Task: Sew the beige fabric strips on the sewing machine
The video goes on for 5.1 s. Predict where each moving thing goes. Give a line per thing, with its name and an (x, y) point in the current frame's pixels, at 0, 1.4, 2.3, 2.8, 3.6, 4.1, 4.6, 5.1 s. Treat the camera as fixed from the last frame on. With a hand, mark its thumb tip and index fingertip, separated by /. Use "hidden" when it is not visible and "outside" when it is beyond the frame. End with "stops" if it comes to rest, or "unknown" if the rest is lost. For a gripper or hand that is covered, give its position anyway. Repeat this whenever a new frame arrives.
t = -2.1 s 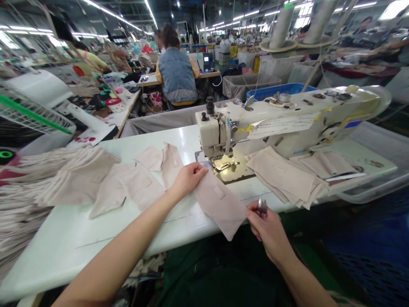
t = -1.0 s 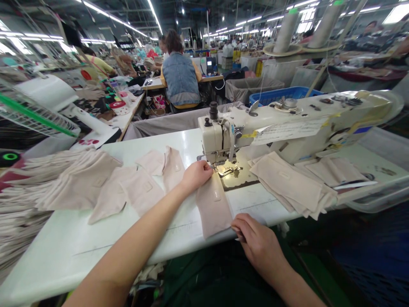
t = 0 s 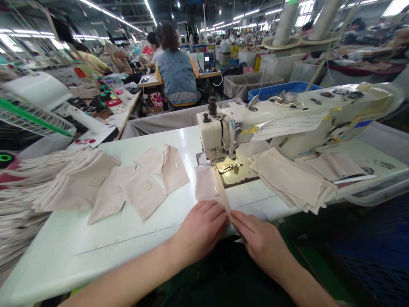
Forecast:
beige fabric strip: (210, 189) (203, 169) (198, 156) (197, 156) (195, 156) (193, 167) (194, 173) (187, 179)
beige fabric strip: (173, 169) (173, 169) (173, 169) (173, 169) (173, 169) (161, 159) (184, 160) (180, 169)
metal thread snips: (240, 239) (224, 191) (225, 186) (227, 193) (228, 193) (230, 194) stops
left hand: (224, 221)/(226, 220) (217, 195)/(220, 188) (213, 176)/(216, 171) (213, 176)/(216, 170) (212, 177)/(214, 168) (183, 160)/(180, 163) (179, 158)/(178, 151) (178, 165)/(174, 160)
right hand: (245, 228)/(229, 218) (226, 189)/(218, 184) (229, 186)/(222, 180) (230, 191)/(224, 184) (233, 193)/(224, 185) (235, 193)/(226, 186) stops

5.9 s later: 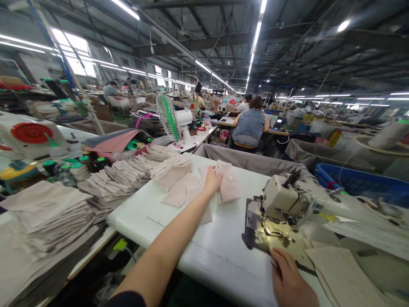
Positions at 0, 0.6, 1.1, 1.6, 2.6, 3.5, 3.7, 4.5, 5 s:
beige fabric strip: (227, 179) (217, 179) (205, 193) (199, 202) (193, 191) (188, 180) stops
beige fabric strip: (198, 198) (198, 198) (198, 198) (196, 225) hidden hidden hidden hidden hidden
beige fabric strip: (345, 280) (345, 280) (345, 280) (345, 280) (345, 280) (345, 280) (389, 298) outside outside
metal thread snips: (276, 266) (277, 267) (277, 267) (277, 268) (277, 271) (274, 258) (341, 288) outside outside
left hand: (220, 176)/(216, 168) (211, 168)/(206, 167) (198, 185)/(193, 178) (196, 203)/(187, 199) (191, 187)/(189, 183) unknown
right hand: (277, 265)/(269, 252) (276, 266)/(272, 254) (277, 265)/(272, 255) (276, 267)/(272, 256) (276, 269)/(269, 259) (282, 265)/(272, 249) (339, 287)/(329, 272) outside outside

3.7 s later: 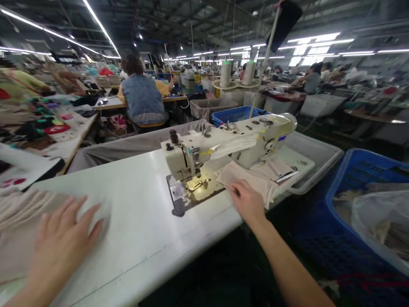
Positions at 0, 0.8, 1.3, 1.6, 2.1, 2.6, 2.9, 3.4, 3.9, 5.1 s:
beige fabric strip: (245, 181) (235, 215) (224, 222) (219, 218) (200, 231) (190, 227) (188, 225) (188, 224) (188, 222) (181, 210)
metal thread snips: (235, 191) (253, 209) (252, 203) (258, 202) (239, 224) (221, 245) (219, 257) (216, 256) (213, 256) (211, 242)
right hand: (234, 192)/(229, 188) (236, 207)/(234, 205) (241, 196)/(241, 201) (245, 196)/(247, 200) (225, 223)/(230, 231) (214, 243)/(208, 241) (220, 243)/(205, 244) (219, 243)/(206, 247) (217, 242)/(206, 248) (215, 236)/(202, 229)

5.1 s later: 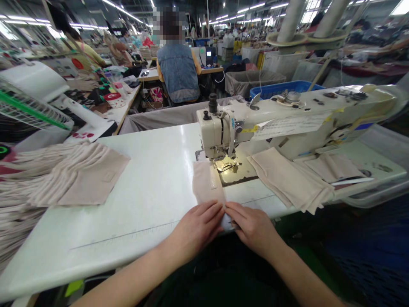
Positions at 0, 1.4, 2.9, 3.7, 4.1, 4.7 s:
beige fabric strip: (207, 186) (202, 165) (194, 155) (178, 158) stops
beige fabric strip: (290, 177) (286, 176) (252, 209) (220, 228) (214, 211) (212, 202)
metal thread snips: (234, 224) (267, 172) (281, 191) (270, 213) (260, 225) (239, 236)
left hand: (223, 228)/(227, 212) (216, 193)/(218, 182) (213, 177)/(214, 167) (204, 183)/(199, 187) (205, 174)/(205, 178) (207, 168)/(209, 171)
right hand: (239, 220)/(225, 209) (264, 171)/(260, 168) (262, 185)/(263, 187) (249, 208)/(238, 206) (243, 220)/(238, 214) (242, 227)/(230, 228)

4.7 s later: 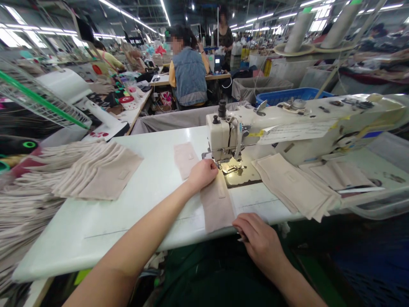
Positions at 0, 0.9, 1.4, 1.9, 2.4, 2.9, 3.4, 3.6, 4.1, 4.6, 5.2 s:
beige fabric strip: (186, 159) (184, 158) (174, 158) stops
beige fabric strip: (217, 201) (215, 197) (215, 195) (214, 187) (212, 180) (210, 174) (208, 169) (208, 167) (206, 160) (203, 155) (202, 154)
beige fabric strip: (297, 184) (297, 184) (297, 184) (297, 184) (297, 184) (297, 184) (287, 179) (286, 178) (287, 178) (294, 180) (259, 198)
metal thread snips: (242, 236) (234, 231) (238, 237) (239, 231) (235, 218) (238, 201) (293, 175) (295, 173) (311, 176) (330, 185) (292, 203)
left hand: (213, 169)/(215, 172) (214, 167)/(212, 169) (202, 186)/(205, 184) (221, 226)/(231, 217) (223, 216)/(228, 209) (223, 206)/(226, 199) (220, 196)/(224, 190) (219, 193)/(223, 186) (219, 184)/(221, 180) (217, 176)/(220, 173) (217, 175)/(220, 168)
right hand: (246, 228)/(234, 228) (241, 222)/(231, 225) (244, 228)/(230, 221) (245, 225)/(227, 214) (242, 214)/(226, 204) (244, 198)/(232, 192) (292, 175)/(292, 170) (292, 172)/(292, 168) (302, 174)/(302, 172) (316, 179)/(314, 176) (274, 193)/(274, 196)

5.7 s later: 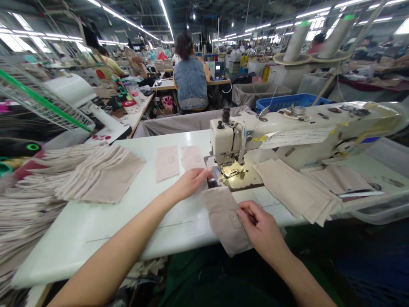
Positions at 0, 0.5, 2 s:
beige fabric strip: (227, 219) (224, 210) (218, 203)
metal thread snips: (251, 217) (262, 234) (244, 243)
right hand: (239, 210)/(238, 214) (247, 224)/(243, 225) (248, 231)/(235, 227)

